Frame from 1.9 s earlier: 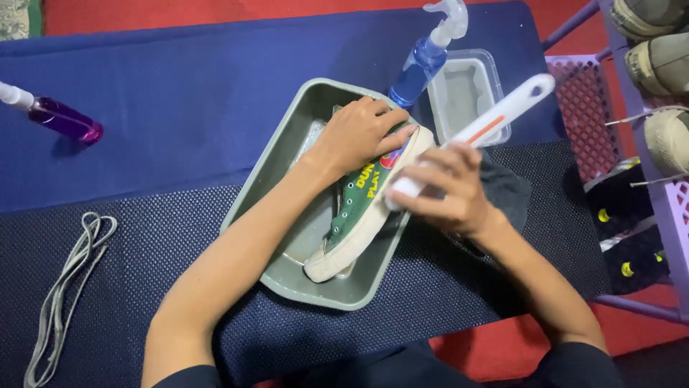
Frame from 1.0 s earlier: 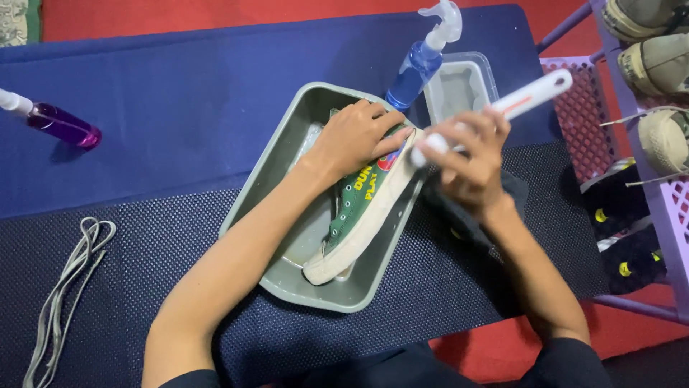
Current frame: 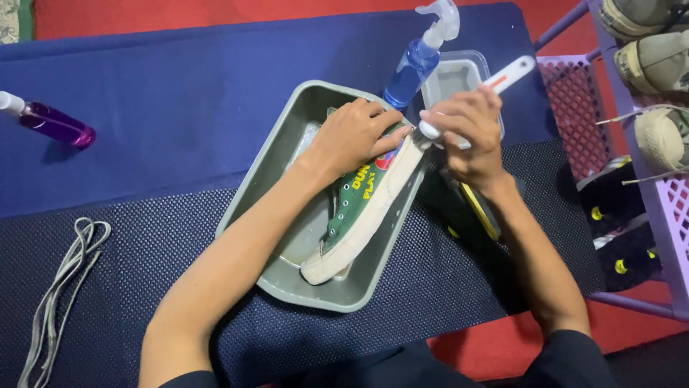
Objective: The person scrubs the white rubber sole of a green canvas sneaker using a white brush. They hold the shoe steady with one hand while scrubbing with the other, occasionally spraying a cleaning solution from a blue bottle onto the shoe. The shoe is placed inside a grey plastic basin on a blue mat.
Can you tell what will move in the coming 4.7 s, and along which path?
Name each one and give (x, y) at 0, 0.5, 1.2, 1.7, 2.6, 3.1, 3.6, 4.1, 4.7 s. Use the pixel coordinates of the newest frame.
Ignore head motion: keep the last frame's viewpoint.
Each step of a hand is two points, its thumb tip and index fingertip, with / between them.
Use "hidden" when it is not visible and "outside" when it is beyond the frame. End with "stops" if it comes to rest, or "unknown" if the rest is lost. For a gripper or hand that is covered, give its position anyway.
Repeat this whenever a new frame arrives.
white scrub brush: (474, 98) (480, 111) (478, 80) (465, 94) (452, 118) (478, 87) (486, 115) stops
right hand: (439, 133)/(421, 114) (431, 171)/(407, 159) (434, 122)/(411, 118) (421, 145)/(401, 154) (409, 178)/(388, 192) (431, 132)/(404, 143) (421, 171)/(405, 178) (423, 166)/(399, 174) (429, 166)/(404, 159)

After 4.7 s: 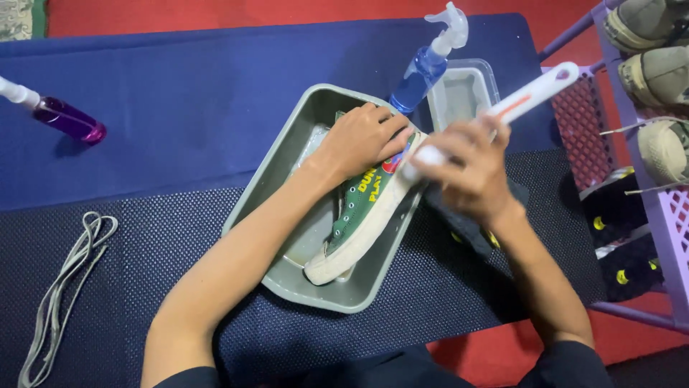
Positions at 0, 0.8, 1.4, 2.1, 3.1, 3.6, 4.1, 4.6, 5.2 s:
white scrub brush: (491, 120) (492, 136) (478, 177) (498, 130) (494, 96) (466, 156) (479, 138) (464, 159) (470, 166)
right hand: (436, 170)/(411, 163) (426, 186)/(405, 187) (411, 208)/(399, 210) (429, 174)/(417, 172) (446, 131)/(428, 124) (394, 206)/(385, 207) (413, 181)/(404, 178) (402, 208)/(389, 208) (403, 210)/(394, 215)

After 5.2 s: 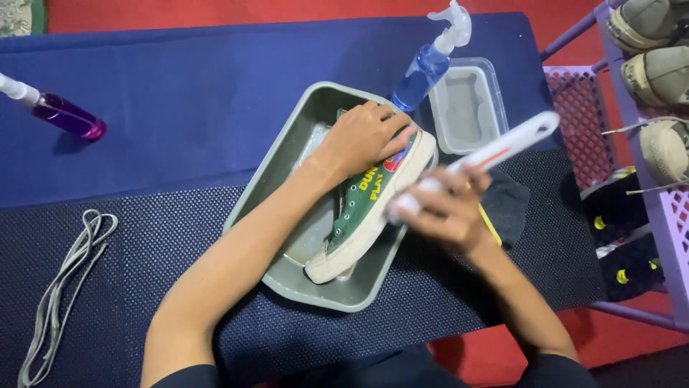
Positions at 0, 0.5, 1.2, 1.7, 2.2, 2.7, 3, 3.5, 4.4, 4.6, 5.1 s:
white scrub brush: (474, 165) (492, 152) (461, 241) (453, 241) (454, 247) (454, 247) (454, 247) (454, 247) (454, 247) (454, 247) (452, 234)
blue spray bottle: (426, 67) (426, 67) (426, 67) (426, 67) (422, 63) (433, 67) (484, 145) (448, 213) (424, 68) stops
right hand: (405, 209)/(396, 214) (421, 202)/(410, 190) (461, 225)/(451, 199) (461, 205)/(459, 173) (409, 61)/(434, 1) (427, 39)/(437, 16) (463, 127)/(460, 96) (429, 220)/(419, 211) (406, 43)/(416, 15) (406, 67)/(452, 1) (427, 240)/(460, 211)

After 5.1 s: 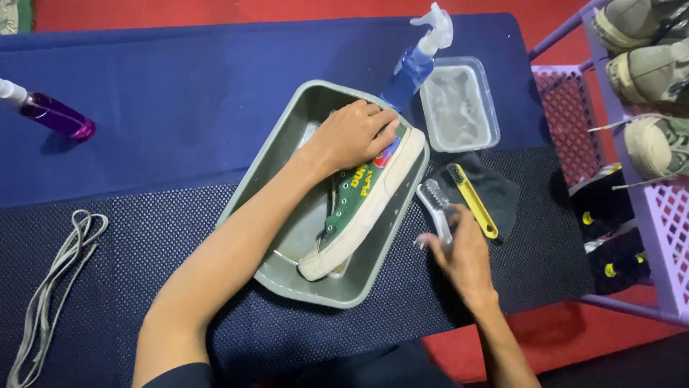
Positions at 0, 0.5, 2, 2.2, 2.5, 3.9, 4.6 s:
white scrub brush: (442, 228) (479, 198) (444, 159) (459, 143) (454, 144) (469, 114) (498, 86)
right hand: (419, 237)/(452, 208) (454, 206)/(448, 168) (387, 204)/(389, 188) (392, 191)/(394, 177) (390, 181)/(394, 188) (407, 166)/(404, 173) (440, 119)/(424, 115)

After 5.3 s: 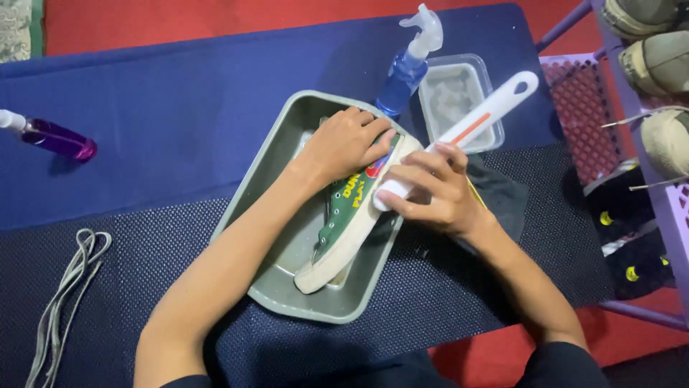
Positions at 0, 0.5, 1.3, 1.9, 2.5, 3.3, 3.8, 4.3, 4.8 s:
white scrub brush: (456, 139) (475, 112) (484, 116) (479, 111) (479, 120) (485, 93) (472, 92) (465, 99) (465, 130)
right hand: (390, 196)/(382, 199) (424, 173)/(409, 149) (428, 162)/(408, 157) (422, 155)/(402, 156) (411, 165)/(409, 176) (446, 119)/(427, 121) (431, 125)/(421, 127) (428, 138)/(418, 132) (399, 181)/(393, 189)

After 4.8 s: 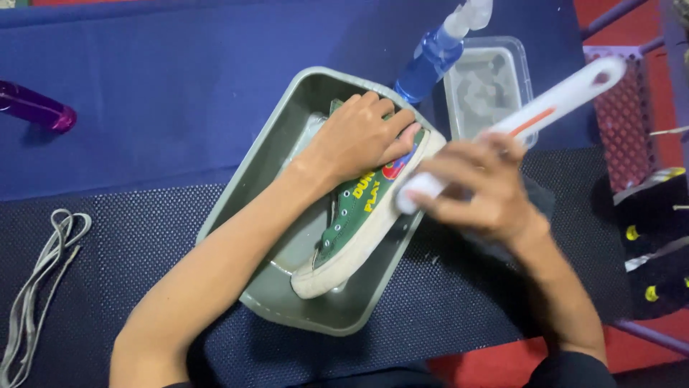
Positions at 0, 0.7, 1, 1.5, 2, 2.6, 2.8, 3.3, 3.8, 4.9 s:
white scrub brush: (510, 133) (495, 148) (461, 184) (457, 187) (467, 181) (465, 174) (446, 195) (432, 217) (474, 182) (535, 132)
right hand: (422, 186)/(413, 195) (400, 200)/(404, 221) (373, 251)/(378, 265) (377, 235)/(366, 247) (397, 220)/(371, 228) (395, 221)/(377, 226) (372, 260)/(368, 268) (353, 284)/(348, 289) (397, 240)/(382, 244) (459, 160)/(443, 170)

